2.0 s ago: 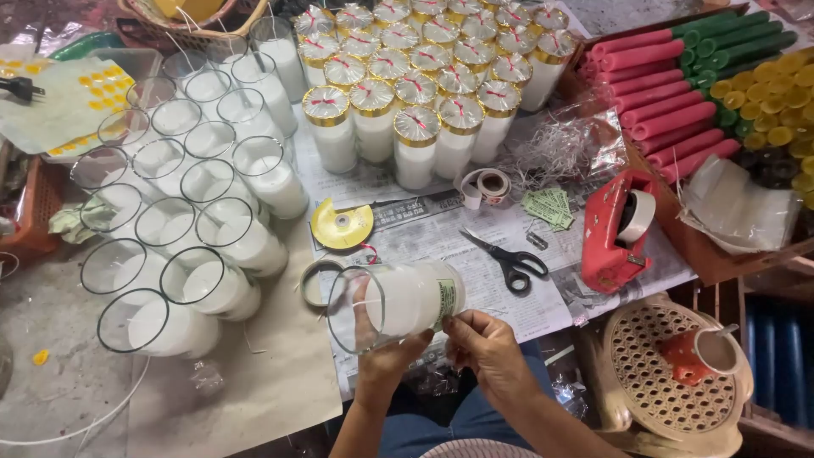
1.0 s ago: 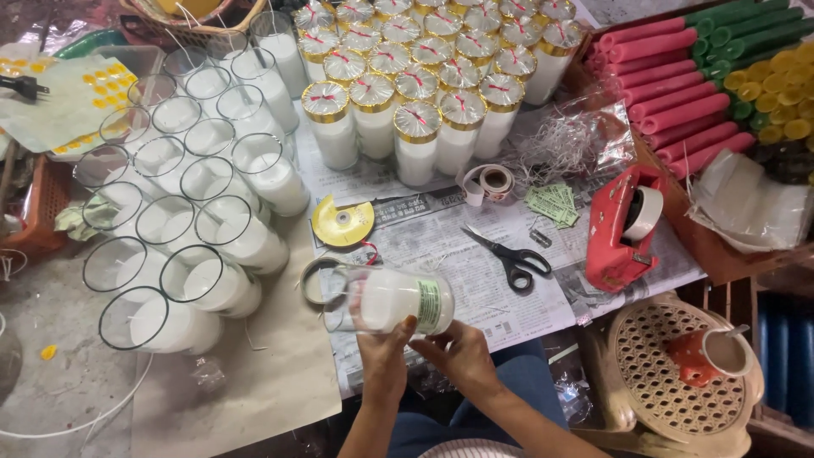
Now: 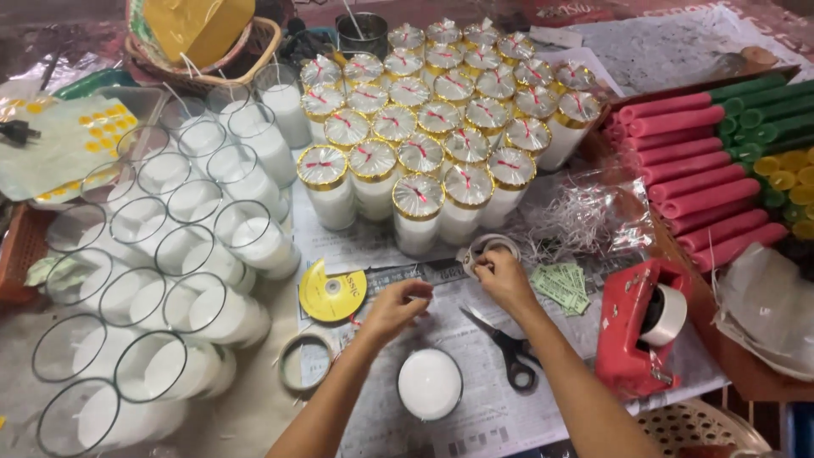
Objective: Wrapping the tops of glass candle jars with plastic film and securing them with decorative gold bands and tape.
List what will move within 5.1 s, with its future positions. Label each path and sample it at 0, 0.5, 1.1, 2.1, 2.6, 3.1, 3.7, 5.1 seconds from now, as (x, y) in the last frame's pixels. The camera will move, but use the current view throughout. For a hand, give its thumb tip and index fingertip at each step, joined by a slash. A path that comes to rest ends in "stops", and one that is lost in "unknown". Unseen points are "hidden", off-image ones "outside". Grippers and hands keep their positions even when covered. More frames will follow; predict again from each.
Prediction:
roll of stickers: (491, 253) (492, 244) (491, 240) (493, 237) (491, 243) (491, 244) (491, 245) (485, 274)
small round sticker: hidden hidden hidden (477, 240) (471, 247) (477, 253) (477, 252) (407, 395)
left hand: (427, 304)/(435, 289) (473, 267)/(473, 264) (480, 260)/(486, 256) (475, 261)/(479, 255) (474, 261)/(479, 256) (479, 264)/(483, 259) (473, 263)/(481, 257) (400, 404)/(400, 402)
right hand: (474, 267)/(475, 263) (492, 261)/(492, 257) (490, 256)/(488, 257) (481, 260)/(481, 255) (483, 261)/(482, 259) (486, 261)/(482, 257) (485, 262)/(480, 259) (430, 405)/(422, 400)

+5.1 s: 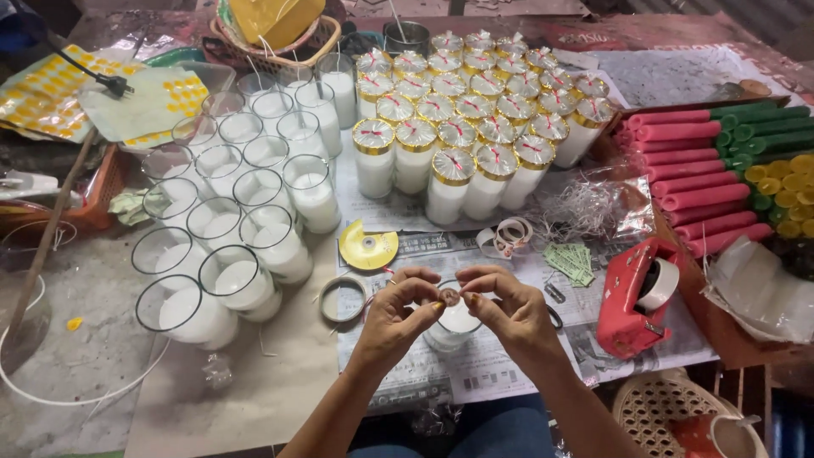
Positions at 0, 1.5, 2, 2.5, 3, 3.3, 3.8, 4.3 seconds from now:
glass jar candle with green label: (452, 323) (456, 336) (453, 337) (456, 310) stops
gold tape roll: (342, 302) (342, 302) (342, 302) (342, 302) (346, 317) (402, 367) (419, 389) (428, 388)
small round sticker: (449, 296) (466, 322) (462, 328) hidden hidden hidden hidden hidden
left hand: (441, 306)/(442, 304) (449, 302)/(459, 294) (455, 308)/(459, 295) (403, 322)/(392, 289) (343, 333)/(342, 330) (377, 374)/(385, 369) (415, 387)/(421, 383) (427, 386)/(432, 382)
right hand: (469, 300)/(461, 300) (468, 324)/(470, 332) (466, 322)/(482, 317) (440, 339)/(475, 285) (474, 354)/(498, 314) (447, 367)/(431, 345) (439, 383)/(429, 380) (441, 383)/(440, 384)

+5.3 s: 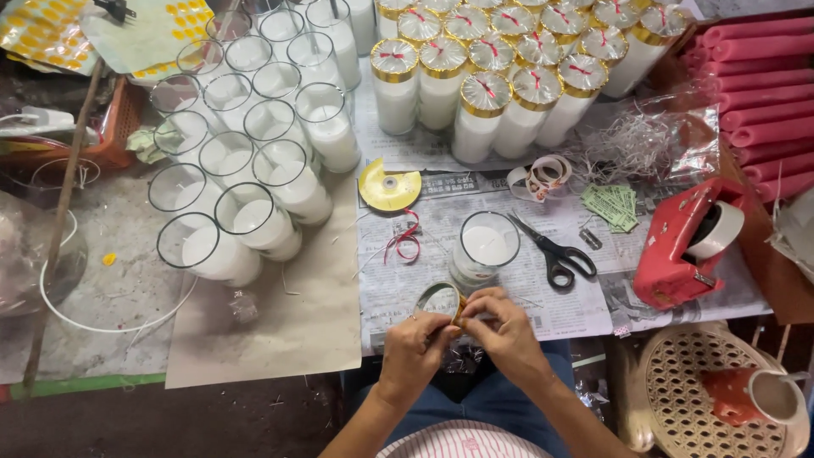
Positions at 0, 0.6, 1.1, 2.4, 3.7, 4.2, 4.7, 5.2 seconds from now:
gold tape roll: (440, 305) (433, 307) (428, 312) (446, 320) (396, 244) stops
left hand: (459, 328)/(453, 321) (455, 328)/(448, 324) (451, 333)/(443, 328) (464, 345)/(457, 348) (427, 262)/(406, 273) stops
right hand: (461, 320)/(462, 321) (461, 318)/(462, 306) (463, 316)/(455, 299) (497, 305)/(495, 306) (534, 278)/(534, 278) (536, 270)/(535, 270) (526, 252)/(527, 252) (522, 274)/(523, 243)

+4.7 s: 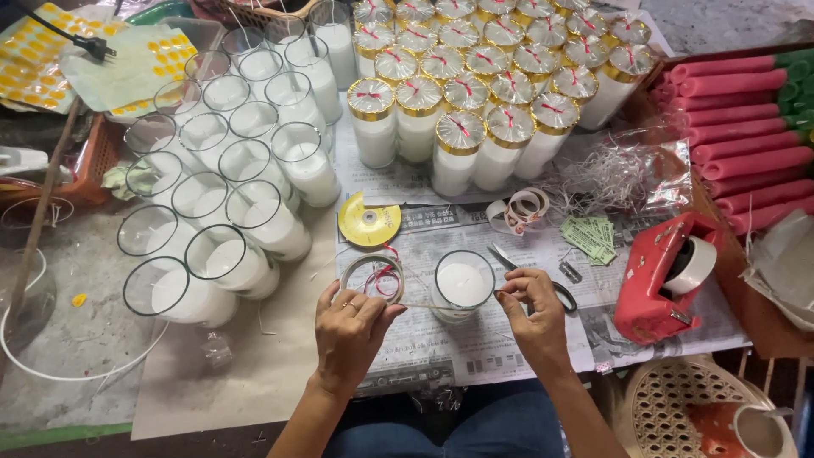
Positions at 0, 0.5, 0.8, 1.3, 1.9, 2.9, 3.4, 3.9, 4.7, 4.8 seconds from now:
glass jar candle with green label: (460, 286) (460, 286) (460, 285) (460, 291) (454, 288) (449, 299) (460, 285) (459, 286) (456, 267) (457, 267)
gold tape roll: (373, 282) (371, 284) (371, 281) (389, 256) (391, 278) (398, 258) (400, 283) (397, 286) (390, 301) (390, 296)
left hand: (402, 304)/(381, 313) (403, 306)/(382, 315) (401, 304)/(383, 308) (416, 283)/(396, 282) (431, 303)/(408, 307) (417, 289)/(396, 288) (437, 305)/(418, 309) (433, 301)/(417, 313) (422, 323)/(402, 330) (418, 321)/(398, 325)
right hand: (500, 293)/(502, 292) (497, 315)/(498, 283) (442, 322)/(495, 259) (446, 321)/(480, 262) (470, 318)/(457, 252) (435, 331)/(458, 266) (467, 320)/(455, 249) (425, 313)/(486, 264) (427, 287)/(480, 247) (429, 290)/(482, 249)

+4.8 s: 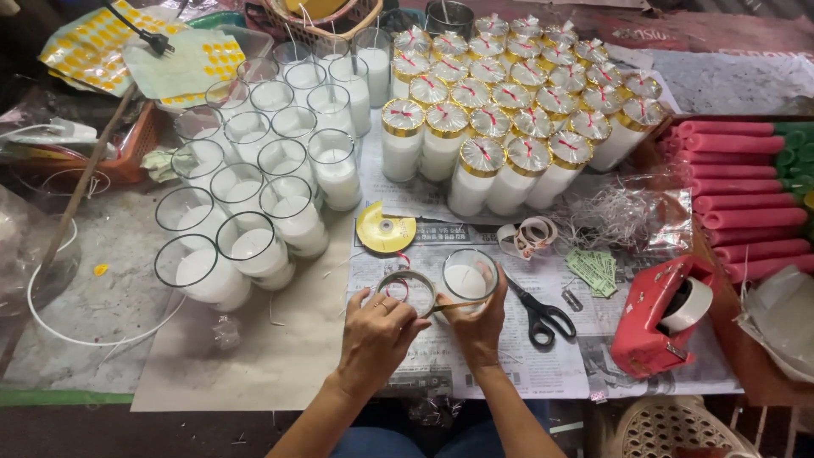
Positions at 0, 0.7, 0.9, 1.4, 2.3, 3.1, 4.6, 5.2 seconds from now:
glass jar candle with green label: (468, 280) (467, 284) (473, 286) (463, 295) (458, 294) (457, 289) (456, 287) (450, 299)
gold tape roll: (406, 295) (425, 246) (421, 255) (404, 290) (409, 259) (397, 255) (395, 263) (411, 241)
left hand: (430, 321)/(410, 324) (442, 274)/(423, 270) (447, 284)/(428, 286) (440, 306)/(422, 319) (432, 289)/(414, 286) (411, 286)/(397, 285) (408, 291)/(395, 290) (421, 271)/(411, 266)
right hand: (439, 298)/(494, 264) (448, 310)/(481, 263) (467, 316)/(483, 258) (436, 335)/(492, 275) (454, 325)/(466, 275) (432, 309)/(485, 265) (431, 305)/(483, 266) (442, 330)/(457, 268)

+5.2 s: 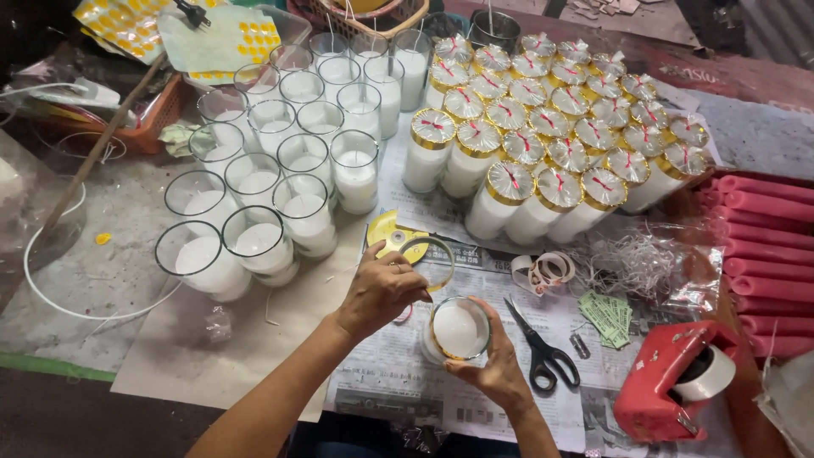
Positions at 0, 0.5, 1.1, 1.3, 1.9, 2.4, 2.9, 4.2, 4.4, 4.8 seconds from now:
gold tape roll: (425, 263) (418, 280) (404, 316) (406, 316) (415, 259) (414, 281) (407, 316) (433, 277) (423, 283) (421, 286)
left hand: (431, 297)/(421, 290) (430, 314)/(422, 308) (435, 342)/(420, 345) (436, 341)/(422, 342) (421, 287)/(402, 291) (423, 317)/(415, 309) (436, 342)/(419, 352) (438, 306)/(422, 308) (437, 312)/(417, 312) (437, 313)/(419, 318)
right hand: (444, 365)/(468, 300) (462, 364)/(463, 298) (460, 362)/(472, 287) (430, 352)/(491, 303) (435, 357)/(474, 297) (457, 363)/(463, 290) (458, 360)/(466, 298) (460, 374)/(460, 301) (458, 378)/(462, 297) (548, 378)/(556, 355)

